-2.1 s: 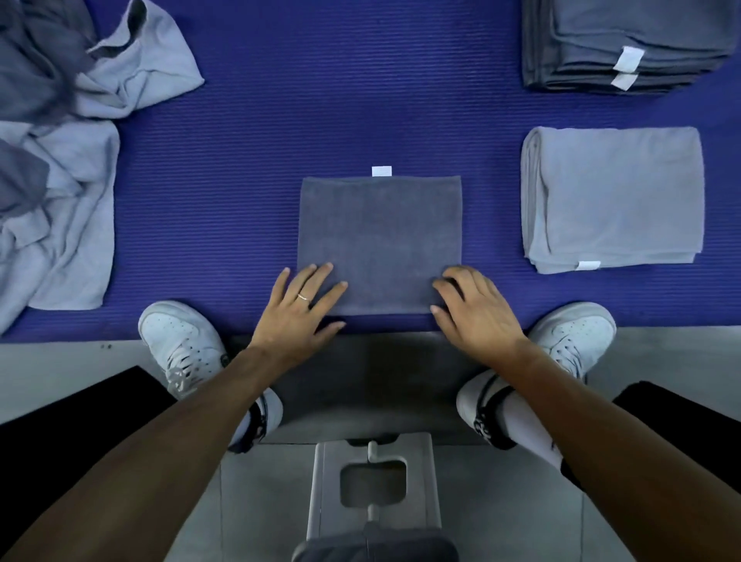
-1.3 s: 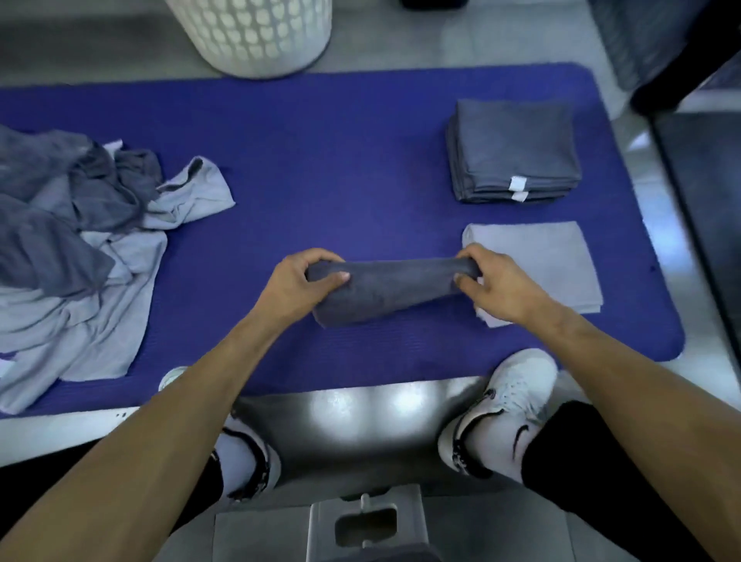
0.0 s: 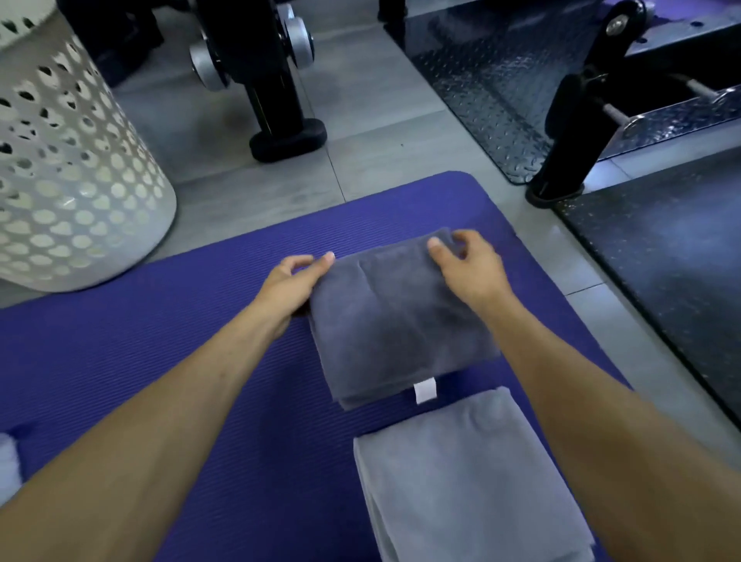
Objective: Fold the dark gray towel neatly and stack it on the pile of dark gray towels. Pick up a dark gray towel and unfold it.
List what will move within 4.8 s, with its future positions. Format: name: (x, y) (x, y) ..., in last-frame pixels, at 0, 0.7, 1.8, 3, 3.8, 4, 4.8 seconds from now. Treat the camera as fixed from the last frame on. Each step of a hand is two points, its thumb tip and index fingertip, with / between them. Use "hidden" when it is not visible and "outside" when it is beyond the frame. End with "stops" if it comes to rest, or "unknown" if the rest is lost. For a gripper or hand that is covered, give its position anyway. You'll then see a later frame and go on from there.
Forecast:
dark gray towel with white tag: (396, 317) (391, 300) (413, 299) stops
left hand: (336, 252)/(325, 258) (331, 279)/(301, 260) (123, 488)/(137, 484) outside unknown
right hand: (433, 240)/(449, 235) (451, 280)/(456, 254) (207, 432)/(198, 411) outside unknown

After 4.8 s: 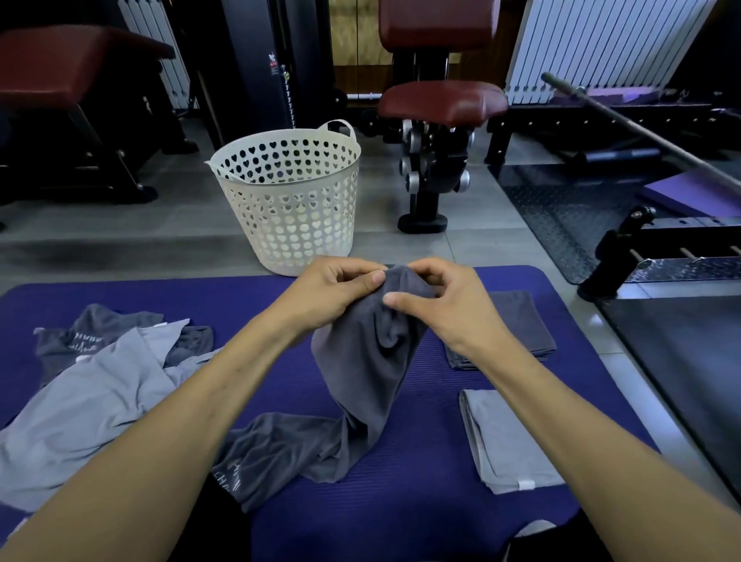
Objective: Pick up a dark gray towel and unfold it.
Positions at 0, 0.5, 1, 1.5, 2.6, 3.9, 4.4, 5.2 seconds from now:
dark gray towel with logo: (357, 394) (371, 403) (370, 400) (365, 409) (359, 419) (317, 238) (358, 32) (360, 84)
left hand: (382, 275)/(397, 275) (352, 364)/(350, 365) (360, 289)/(349, 299) (370, 298)/(379, 289) (317, 330)/(309, 326) outside unknown
right hand: (384, 296)/(394, 282) (421, 273)/(431, 270) (419, 289)/(435, 292) (396, 320)/(387, 299) (441, 316)/(451, 329) outside unknown

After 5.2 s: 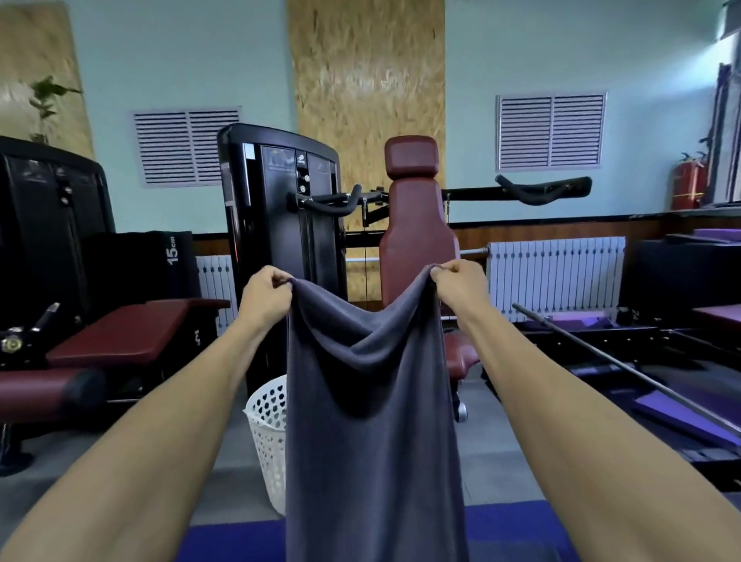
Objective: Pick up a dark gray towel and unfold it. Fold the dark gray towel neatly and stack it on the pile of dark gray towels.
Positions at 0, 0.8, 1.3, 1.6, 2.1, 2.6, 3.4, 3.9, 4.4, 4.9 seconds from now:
dark gray towel with logo: (370, 429) (355, 394) outside outside outside outside outside outside outside outside
left hand: (286, 286)/(293, 283) (273, 266)/(277, 264) (276, 377)/(284, 379) outside outside outside outside outside outside outside
right hand: (438, 272)/(433, 283) (431, 261)/(424, 269) (447, 372)/(441, 376) outside outside outside outside outside outside outside

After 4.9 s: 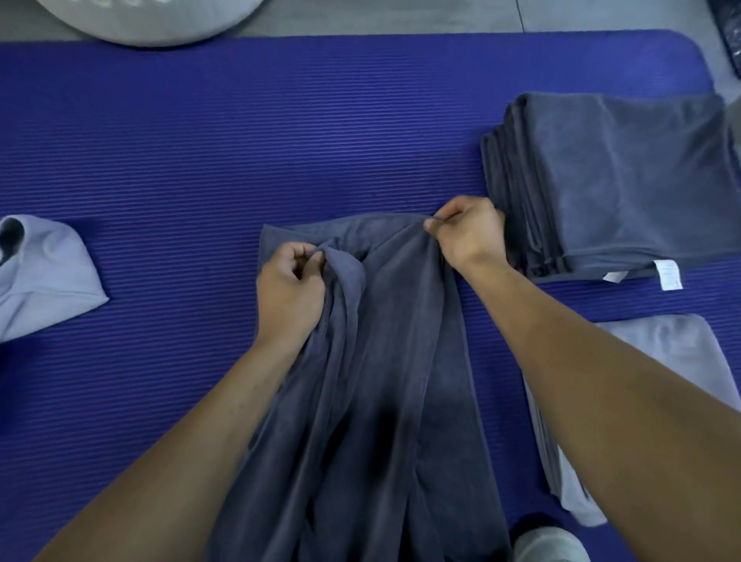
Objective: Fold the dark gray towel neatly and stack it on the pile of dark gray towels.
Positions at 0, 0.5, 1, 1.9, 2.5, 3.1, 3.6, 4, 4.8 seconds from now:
dark gray towel with logo: (370, 394) (369, 396) (367, 427) hidden hidden outside outside outside (333, 460)
left hand: (316, 251)/(325, 254) (314, 253)/(321, 254) (281, 239)/(289, 254) unknown
right hand: (427, 217)/(435, 219) (426, 216)/(436, 222) (444, 200)/(452, 210) unknown

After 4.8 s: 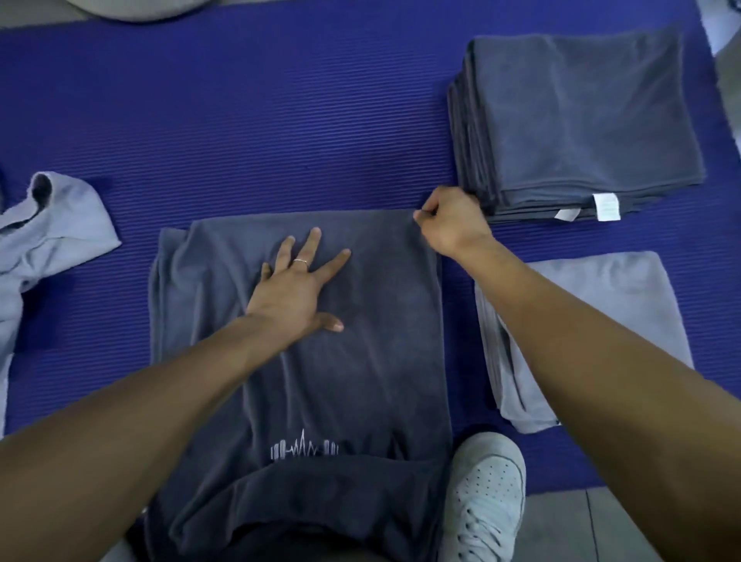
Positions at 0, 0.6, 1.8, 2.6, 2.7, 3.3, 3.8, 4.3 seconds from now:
dark gray towel with logo: (307, 377) (305, 372) (275, 357) (235, 557) (235, 557) (294, 475) (289, 498) (284, 516)
left hand: (342, 323)/(346, 245) (305, 292)/(322, 251) (126, 227)/(124, 228) (253, 561)/outside outside outside outside outside
right hand: (417, 210)/(426, 215) (402, 212)/(396, 205) (233, 246)/(229, 241) outside outside outside outside outside

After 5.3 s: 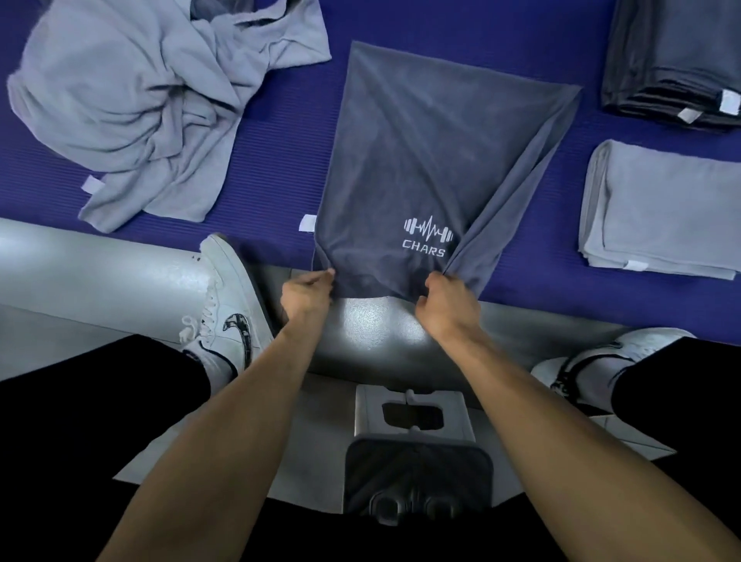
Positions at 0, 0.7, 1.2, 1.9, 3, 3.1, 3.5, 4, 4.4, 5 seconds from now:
dark gray towel with logo: (423, 174) (417, 176) (419, 175) (443, 183) (503, 242) (522, 206) outside (454, 233) (449, 226) (470, 214)
left hand: (332, 269)/(331, 274) (309, 291)/(312, 298) (307, 286)/(304, 288) (336, 264)/(348, 246) outside outside outside (354, 141)/(349, 160) (391, 206)/(386, 203) (532, 194)/(542, 194)
right hand: (426, 294)/(430, 286) (418, 293)/(426, 282) (415, 297)/(424, 285) (497, 261)/(494, 253) outside outside outside (634, 212)/(614, 227) (563, 226)/(551, 235) (581, 214)/(553, 255)

